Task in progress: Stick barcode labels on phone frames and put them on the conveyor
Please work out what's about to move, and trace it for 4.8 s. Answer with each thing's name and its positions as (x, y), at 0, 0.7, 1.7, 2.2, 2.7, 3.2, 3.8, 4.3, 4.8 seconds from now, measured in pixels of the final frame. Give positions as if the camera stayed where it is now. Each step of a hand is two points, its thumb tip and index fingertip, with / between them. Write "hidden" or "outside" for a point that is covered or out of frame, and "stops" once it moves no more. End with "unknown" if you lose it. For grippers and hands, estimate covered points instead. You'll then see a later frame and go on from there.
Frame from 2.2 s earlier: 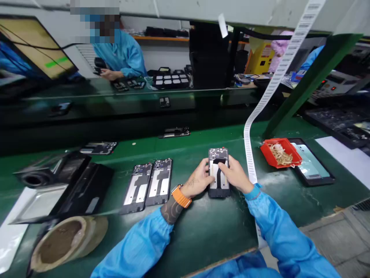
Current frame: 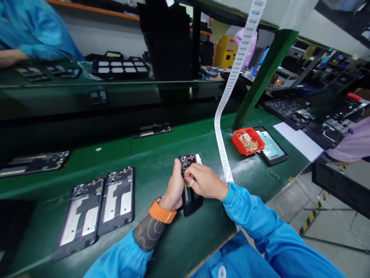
black phone frame: hidden (219, 190) (213, 185) (213, 187) (203, 177) (159, 174) (168, 173) (165, 166) (169, 130)
small white barcode label: hidden hidden hidden (226, 179) (239, 164) (169, 200) (170, 203) hidden hidden
right hand: (187, 179)/(187, 183) (264, 136)/(263, 132) (228, 179)/(224, 175) (229, 180)/(224, 178) (237, 166)/(238, 167) (168, 199)/(179, 199) (170, 201)/(179, 202) (182, 184)/(180, 174) (216, 140)/(215, 138)

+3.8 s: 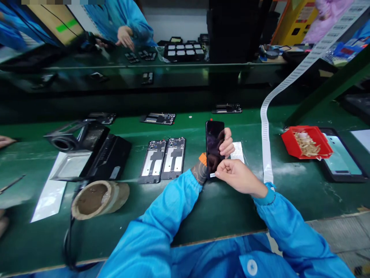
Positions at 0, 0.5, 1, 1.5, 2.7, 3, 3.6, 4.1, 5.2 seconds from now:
black phone frame: (216, 149) (213, 143) (221, 109) hidden (183, 74) stops
black phone frame: (227, 109) (227, 109) (227, 109) (227, 109) (240, 158) (233, 150) (234, 156) (235, 153) (240, 161)
left hand: (223, 130)/(224, 136) (197, 127)/(209, 132) (203, 109)/(205, 110) (205, 75)/(204, 79) (244, 146)/(241, 145) (234, 134)/(236, 138) (234, 128)/(247, 132) (237, 125)/(243, 122) (233, 132)/(249, 145)
right hand: (213, 173)/(220, 177) (227, 163)/(227, 153) (268, 131)/(264, 128) (263, 140)/(260, 137) (246, 141)/(239, 149) (242, 149)/(238, 144) (239, 148)/(238, 149) (238, 155)/(242, 159) (250, 154)/(250, 159)

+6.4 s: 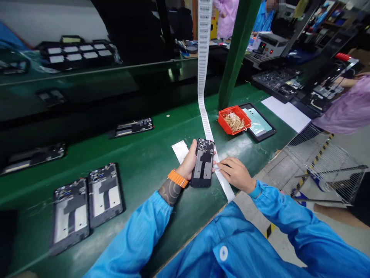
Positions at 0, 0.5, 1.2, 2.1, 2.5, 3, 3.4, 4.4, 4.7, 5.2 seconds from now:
black phone frame: (203, 163) (205, 159) (158, 151) (175, 136) (112, 106) (60, 93) stops
black phone frame: (133, 127) (133, 127) (133, 127) (133, 127) (133, 127) (133, 127) (155, 106) (149, 160) (145, 164) (131, 165)
small white barcode label: hidden (217, 166) (151, 180) hidden hidden hidden hidden hidden hidden hidden
left hand: (194, 140)/(217, 152) (192, 140)/(215, 150) (145, 134)/(149, 143) (108, 137)/(133, 134) (107, 102)/(111, 105) unknown
right hand: (220, 169)/(216, 166) (221, 171)/(217, 172) (143, 179)/(156, 179) (176, 144)/(176, 143) (199, 121)/(199, 122) (198, 127)/(198, 128) (190, 132)/(189, 132) (178, 142)/(182, 148) (180, 142)/(185, 150) (179, 149)/(175, 149)

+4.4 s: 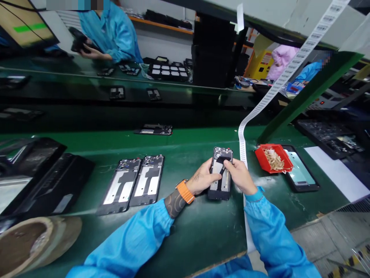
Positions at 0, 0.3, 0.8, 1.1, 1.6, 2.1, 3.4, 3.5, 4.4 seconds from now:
black phone frame: (221, 174) (216, 175) (213, 173) (213, 177) (215, 177) (217, 182) (235, 200) (235, 200) (231, 191)
small white barcode label: hidden hidden hidden hidden hidden hidden (249, 204) (249, 204) (257, 210)
left hand: (222, 176)/(224, 161) (221, 162)/(219, 163) (213, 151)/(219, 157) (215, 151)/(229, 161) (207, 150)/(223, 165) (217, 155)/(225, 168) (236, 172)/(251, 195) (236, 172)/(251, 192) (226, 162)/(242, 182)
right hand: (223, 161)/(221, 166) (224, 161)/(223, 169) (221, 167)/(218, 166) (221, 169)/(221, 172) (218, 172)/(215, 173) (216, 172)/(214, 176) (252, 212)/(246, 205) (252, 216)/(246, 208) (262, 209)/(262, 210)

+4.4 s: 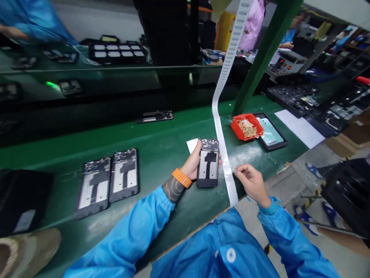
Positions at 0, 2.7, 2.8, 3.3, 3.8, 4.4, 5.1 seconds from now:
black phone frame: (208, 163) hidden hidden hidden hidden hidden (57, 76)
black phone frame: (156, 117) (156, 117) (156, 117) (156, 117) (156, 117) (156, 117) (197, 112)
long white barcode label strip: (215, 104) (215, 104) (215, 104) (215, 104) (206, 101) (207, 104) (203, 107)
left hand: (200, 139)/(218, 153) (189, 104)/(189, 105) (204, 138)/(207, 133) (223, 169)/(224, 157) (216, 146)/(217, 136) (218, 146)/(219, 138) (197, 112)/(194, 105)
right hand: (237, 170)/(237, 171) (242, 156)/(237, 152) (238, 163)/(232, 155) (232, 169)/(227, 162) (219, 144)/(215, 141) (219, 142)/(216, 140) (224, 137)/(223, 139)

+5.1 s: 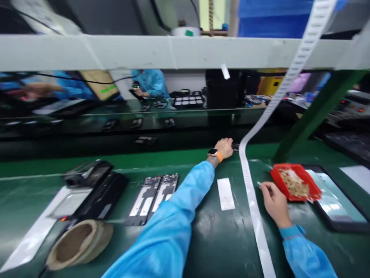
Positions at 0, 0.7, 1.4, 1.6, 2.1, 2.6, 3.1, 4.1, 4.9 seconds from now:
black phone frame: (234, 147) (209, 146) (214, 174) (214, 175) (212, 176) (223, 189) (221, 202) (218, 203) (221, 203)
small white barcode label: (260, 184) (262, 182) (213, 196) (213, 196) (213, 197) hidden hidden hidden hidden
left hand: (234, 152)/(233, 144) (215, 141)/(216, 143) (209, 166)/(229, 168) (208, 166)/(228, 168) (208, 165)/(225, 170) (226, 187)/(225, 174) (234, 197)/(232, 186) (214, 169)/(233, 184) (213, 169)/(231, 180)
right hand: (261, 187)/(260, 188) (263, 182)/(263, 185) (216, 195)/(218, 202) (216, 195)/(218, 202) (216, 195)/(225, 200) (230, 184)/(234, 172) (233, 180)/(241, 194) (228, 191)/(227, 194) (220, 196)/(215, 196)

